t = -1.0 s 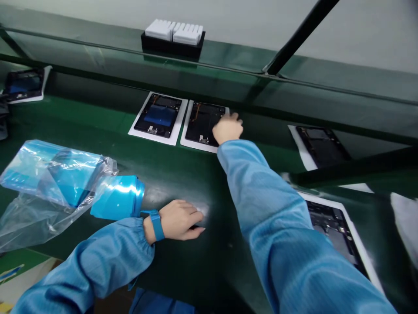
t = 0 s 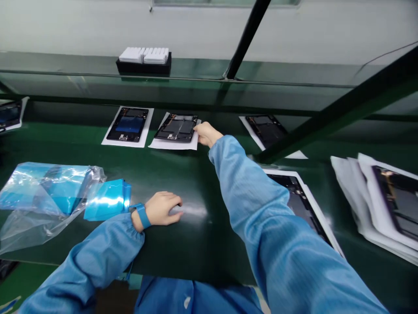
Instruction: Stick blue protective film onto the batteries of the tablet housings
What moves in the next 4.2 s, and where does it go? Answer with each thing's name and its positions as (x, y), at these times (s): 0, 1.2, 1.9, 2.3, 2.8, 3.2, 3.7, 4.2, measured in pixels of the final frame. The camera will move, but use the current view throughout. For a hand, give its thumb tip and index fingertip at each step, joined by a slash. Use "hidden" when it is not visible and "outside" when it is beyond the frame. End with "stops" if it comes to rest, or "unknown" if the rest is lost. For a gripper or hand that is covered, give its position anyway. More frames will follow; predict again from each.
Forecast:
black tablet housing on white foam sheet: (177, 127) (196, 211) (198, 204) stops
blue protective film: hidden (114, 200) (167, 223) (118, 184) (119, 207) (173, 231) (189, 236) (203, 195)
left hand: (182, 212)/(180, 207) (119, 199)/(110, 204) (156, 228)/(149, 231) (99, 208)/(86, 206) (102, 227)/(95, 229) (161, 262)/(156, 276) (178, 234)/(176, 226) (171, 193)/(161, 199)
right hand: (188, 120)/(189, 123) (220, 219)/(220, 201) (183, 237)/(184, 233) outside unknown

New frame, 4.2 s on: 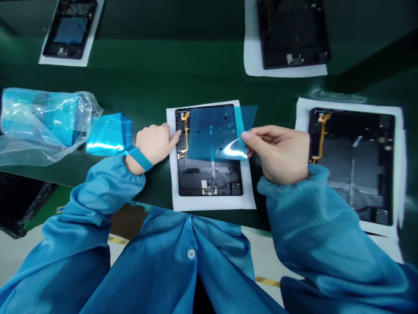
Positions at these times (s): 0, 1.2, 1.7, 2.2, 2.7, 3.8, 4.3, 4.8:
blue protective film: (219, 133) (217, 150) (218, 148) (216, 148) (213, 148) (209, 147) stops
left hand: (177, 131)/(164, 139) (182, 157)/(180, 161) (183, 156)/(181, 160) (182, 157)/(181, 160) (181, 157)/(180, 159) (183, 159)/(186, 154) (197, 157)/(213, 151) (192, 150)/(201, 128)
right hand: (239, 133)/(243, 136) (233, 151)/(237, 147) (231, 150)/(236, 146) (232, 150)/(236, 147) (230, 151)/(233, 148) (230, 148)/(238, 147) (240, 138)/(240, 149) (220, 151)/(219, 150)

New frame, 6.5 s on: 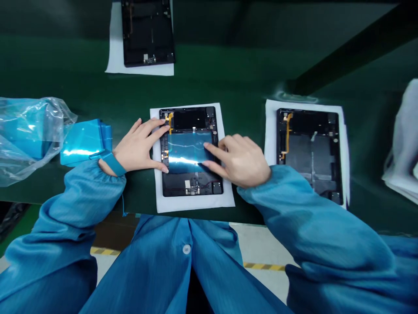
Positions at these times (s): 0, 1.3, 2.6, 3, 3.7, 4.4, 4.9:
black tablet housing on white foam sheet: (191, 151) (186, 128) (199, 44) stops
black tablet housing on white foam sheet: (148, 31) (148, 31) (105, 37) (151, 127) (185, 145) stops
blue protective film: (190, 152) (186, 129) (199, 46) stops
blue protective film: hidden hidden hidden hidden (82, 154) (76, 151) (101, 147)
left hand: (169, 172)/(170, 125) (169, 48)/(167, 55) (60, 34)/(65, 44) (108, 146)/(98, 143) (78, 144)/(70, 156) (104, 159)/(101, 166) (98, 144)/(97, 152)
right hand: (203, 162)/(206, 144) (222, 137)/(220, 147) (173, 63)/(171, 78) (172, 129)/(173, 134) (185, 157)/(191, 149) (95, 176)/(102, 143) (110, 153)/(115, 139)

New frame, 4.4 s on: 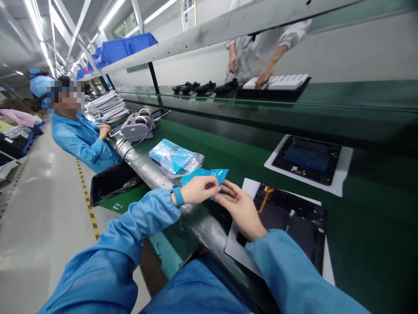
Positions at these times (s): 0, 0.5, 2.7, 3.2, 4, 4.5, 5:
blue protective film: (209, 177) (208, 182) (217, 169) (268, 235) (282, 236) (302, 227) (305, 235)
left hand: (221, 190)/(214, 192) (208, 179)/(203, 183) (205, 182)/(201, 175) (248, 235)/(253, 237) (262, 221)/(271, 224) (250, 220)/(237, 219) (257, 235)/(248, 237)
right hand: (213, 195)/(219, 181) (217, 189)/(222, 183) (170, 235)/(174, 243) (264, 232)/(276, 241) (303, 252)/(291, 246) (327, 235)/(335, 244) (326, 246)/(335, 253)

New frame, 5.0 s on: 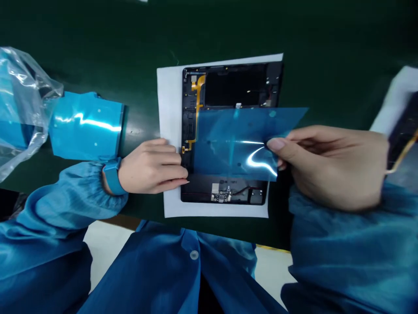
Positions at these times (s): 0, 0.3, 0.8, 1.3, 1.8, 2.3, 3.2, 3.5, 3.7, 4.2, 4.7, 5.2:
blue protective film: (240, 142) (242, 145) (243, 144) (241, 143) (236, 144) (234, 144) (223, 141) stops
left hand: (188, 179)/(182, 179) (189, 180)/(182, 180) (188, 180)/(185, 175) (187, 180)/(184, 176) (188, 179)/(183, 175) (187, 178)/(182, 175) (186, 167)/(189, 159) (191, 150)/(197, 136) (202, 141)/(219, 136) (198, 129)/(222, 113) (190, 184)/(184, 112) (187, 188)/(183, 110)
right hand: (262, 141)/(269, 142) (262, 145)/(270, 145) (260, 146)/(270, 144) (259, 146)/(269, 144) (256, 145)/(266, 143) (255, 144)/(264, 144) (293, 115)/(288, 123) (295, 109)/(283, 124) (298, 111)/(278, 126) (291, 118)/(274, 128) (193, 149)/(192, 116) (196, 184)/(198, 142)

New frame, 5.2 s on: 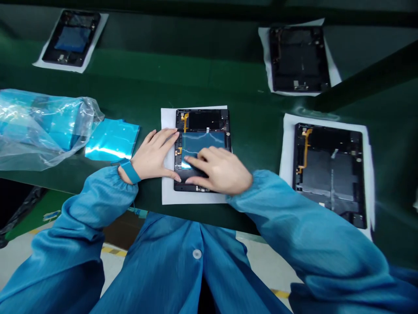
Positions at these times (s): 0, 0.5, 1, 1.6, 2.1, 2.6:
black tablet housing on white foam sheet: (202, 150) (202, 150) (202, 150) (202, 151) (196, 154) (186, 110)
blue protective film: (203, 151) (203, 151) (203, 151) (203, 150) (197, 151) (189, 113)
left hand: (181, 183)/(180, 132) (181, 183)/(180, 132) (179, 184)/(180, 131) (199, 113)/(196, 106) (192, 104)/(188, 108) (170, 43)/(166, 33)
right hand: (188, 177)/(189, 153) (192, 196)/(190, 166) (215, 160)/(218, 137) (227, 168)/(224, 155) (228, 166)/(224, 148) (221, 130)/(215, 135)

